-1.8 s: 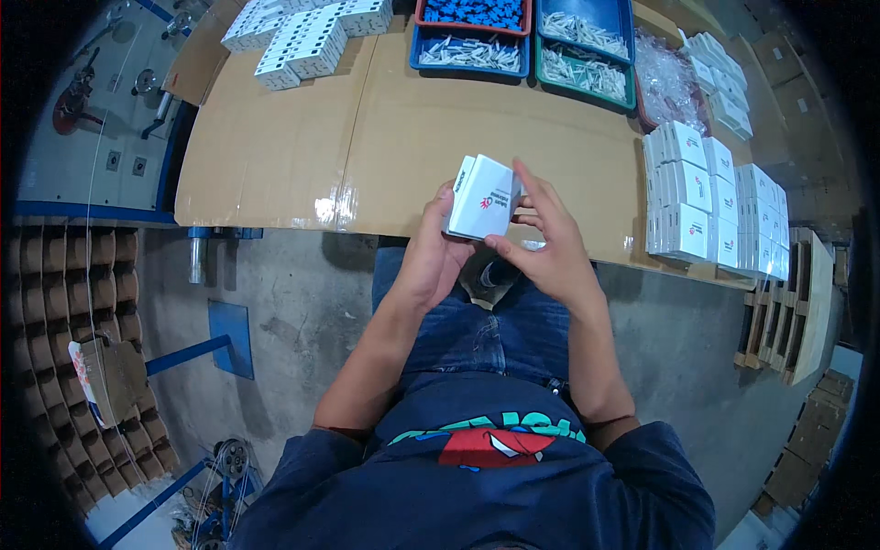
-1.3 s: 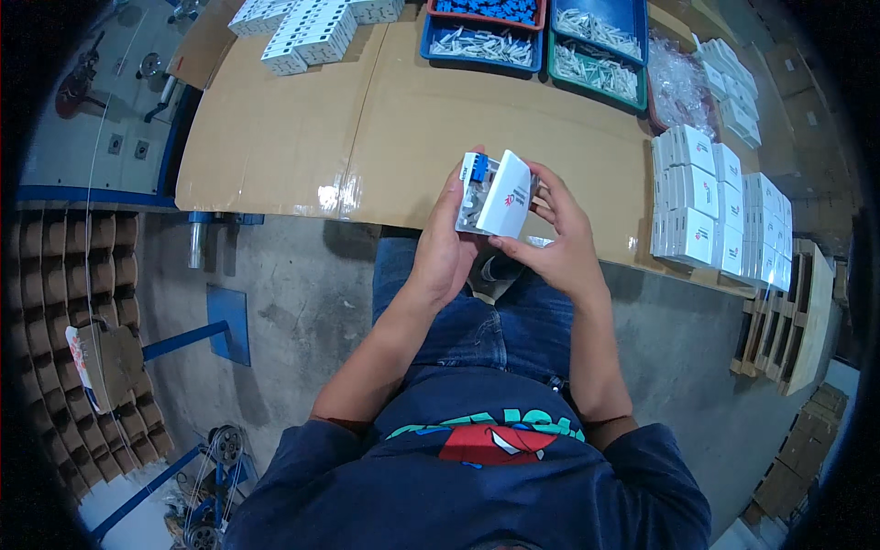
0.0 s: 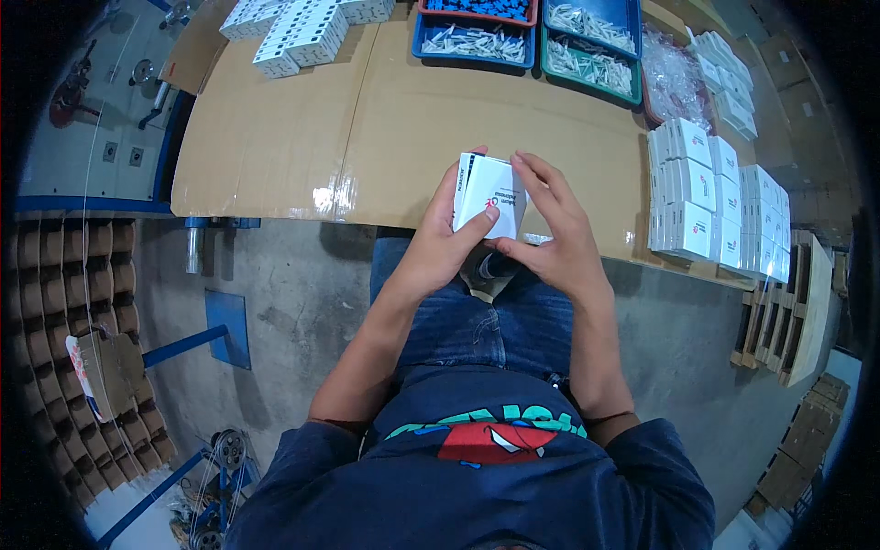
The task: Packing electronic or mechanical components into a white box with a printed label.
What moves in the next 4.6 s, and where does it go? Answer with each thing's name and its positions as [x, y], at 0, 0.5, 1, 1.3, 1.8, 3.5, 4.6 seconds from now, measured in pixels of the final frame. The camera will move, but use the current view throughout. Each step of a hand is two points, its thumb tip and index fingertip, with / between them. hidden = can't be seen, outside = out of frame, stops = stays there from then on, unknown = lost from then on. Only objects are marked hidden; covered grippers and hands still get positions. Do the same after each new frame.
white plastic box with printed logo: [488, 198] [492, 210] [486, 206] [483, 204] [472, 190] [457, 194] [484, 209]
left hand: [495, 212]/[479, 152] [450, 180]/[488, 161] [489, 213]/[484, 162] [496, 232]/[476, 159] [486, 226]/[484, 192] [478, 219]/[480, 182] [441, 174]/[495, 180]
right hand: [504, 245]/[514, 162] [505, 254]/[511, 169] [502, 249]/[507, 167] [498, 244]/[506, 164] [501, 221]/[504, 215] [492, 232]/[529, 152] [488, 256]/[488, 169]

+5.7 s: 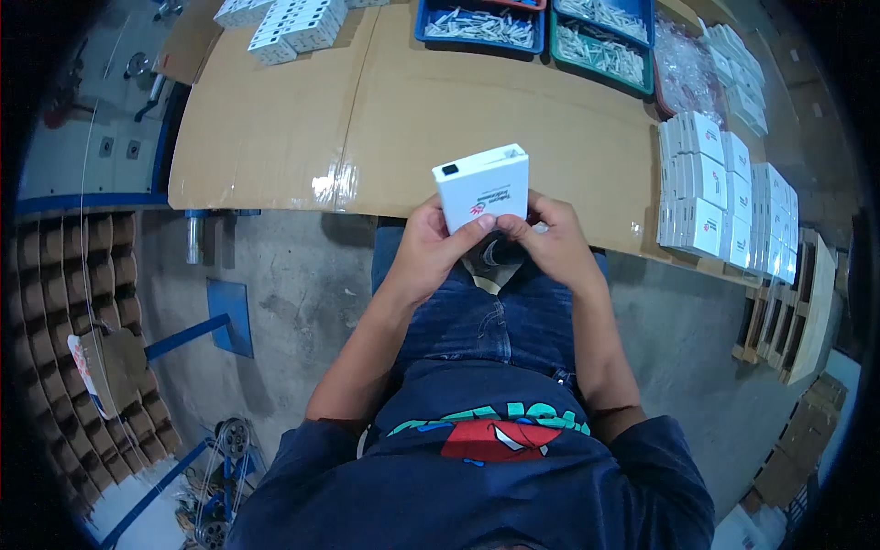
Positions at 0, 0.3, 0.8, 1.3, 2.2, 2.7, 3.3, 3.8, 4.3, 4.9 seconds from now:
white plastic box with printed logo: [484, 190] [454, 214] [458, 222] [488, 242] [518, 246] [521, 244] [521, 237] [503, 198] [515, 191] [549, 214]
left hand: [483, 219]/[483, 191] [451, 250]/[456, 200] [453, 251]/[461, 212] [483, 265]/[502, 219] [498, 281]/[499, 223] [499, 277]/[503, 225] [496, 262]/[496, 223] [493, 214]/[479, 166] [500, 215]/[484, 157] [522, 241]/[511, 177]
right hand: [490, 227]/[503, 205] [464, 256]/[503, 236] [475, 246]/[494, 197] [507, 259]/[502, 208] [520, 275]/[520, 218] unknown

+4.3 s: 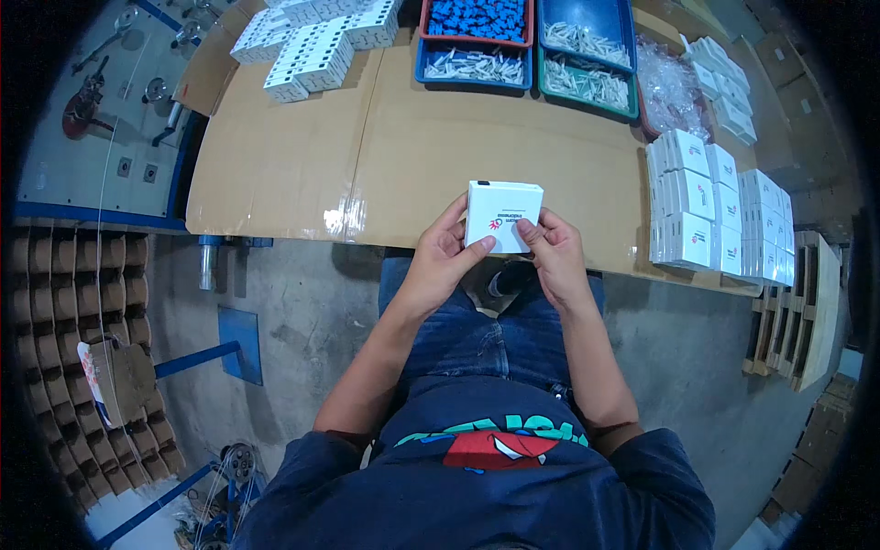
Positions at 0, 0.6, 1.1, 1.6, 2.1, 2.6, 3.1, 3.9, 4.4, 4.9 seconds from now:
white plastic box with printed logo: [503, 217] [534, 237] [507, 220] [378, 144] [333, 92] [312, 84] stops
left hand: [494, 242]/[479, 190] [515, 265]/[503, 206] [404, 264]/[396, 249] [388, 251]/[370, 248] [387, 249]/[370, 251] [387, 251]/[370, 253] [348, 265]/[348, 261] unknown
right hand: [520, 220]/[511, 208] [512, 229]/[527, 202] [522, 202]/[517, 200] [403, 143]/[406, 127] [354, 94]/[364, 81] [337, 89]/[351, 76] [396, 136]/[411, 132] [513, 218]/[518, 219] [510, 215]/[515, 216] [518, 211]/[520, 211]

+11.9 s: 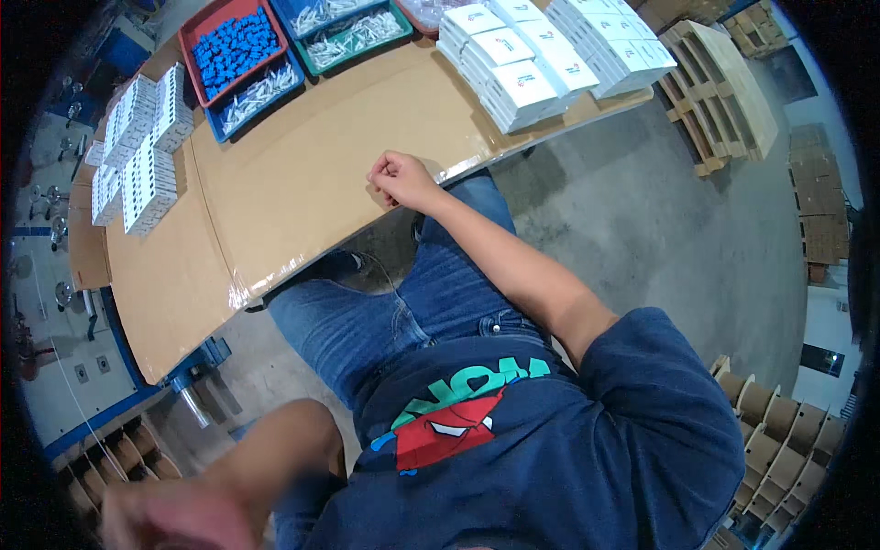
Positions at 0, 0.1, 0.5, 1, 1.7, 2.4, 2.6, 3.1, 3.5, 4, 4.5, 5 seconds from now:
white plastic box with printed logo: [524, 84] [524, 84] [524, 84] [524, 84] [524, 84] [524, 84] [524, 84] [524, 84] [524, 84] [525, 88] [524, 87] [423, 129]
right hand: [368, 176]/[373, 177] [367, 177]/[372, 178] [365, 177]/[368, 178] [368, 174]/[374, 176] [400, 142]/[401, 146] [401, 152]/[402, 156] [406, 151]/[408, 156] [416, 143]/[419, 146] [508, 103]/[514, 92] [512, 113]/[529, 91] [512, 110]/[527, 91] [422, 156]/[431, 131]

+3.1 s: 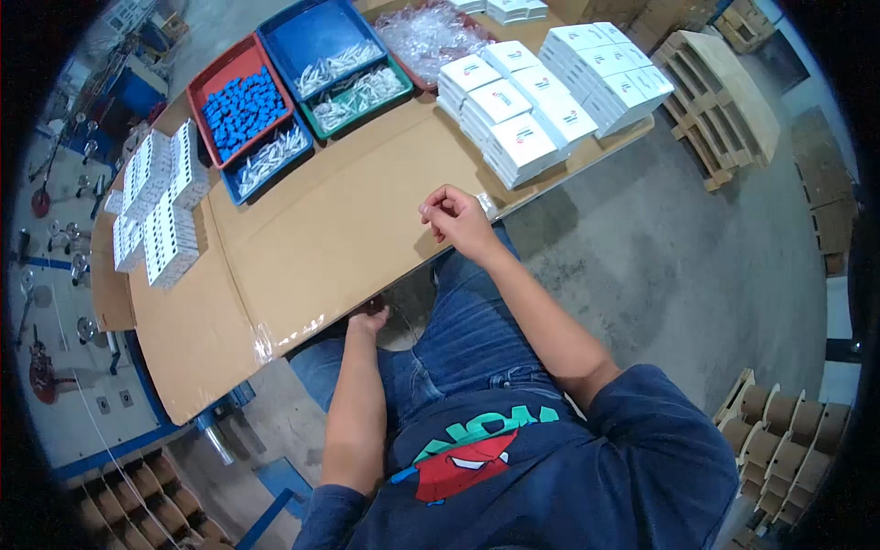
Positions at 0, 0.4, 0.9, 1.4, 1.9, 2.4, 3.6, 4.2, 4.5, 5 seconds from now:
white plastic box with printed logo: [523, 140] [523, 140] [524, 143] [522, 143] [429, 193] [422, 198] stops
left hand: [354, 286]/[365, 279] [443, 265]/[448, 274] [451, 277]/[440, 289] [446, 267]/[444, 280] [443, 328]/[432, 322] [381, 357]/[390, 340] unknown
right hand: [423, 209]/[426, 210] [507, 164]/[512, 152] [513, 169]/[528, 146] [513, 168]/[526, 147] [431, 219]/[436, 194] [425, 225]/[434, 198] stops

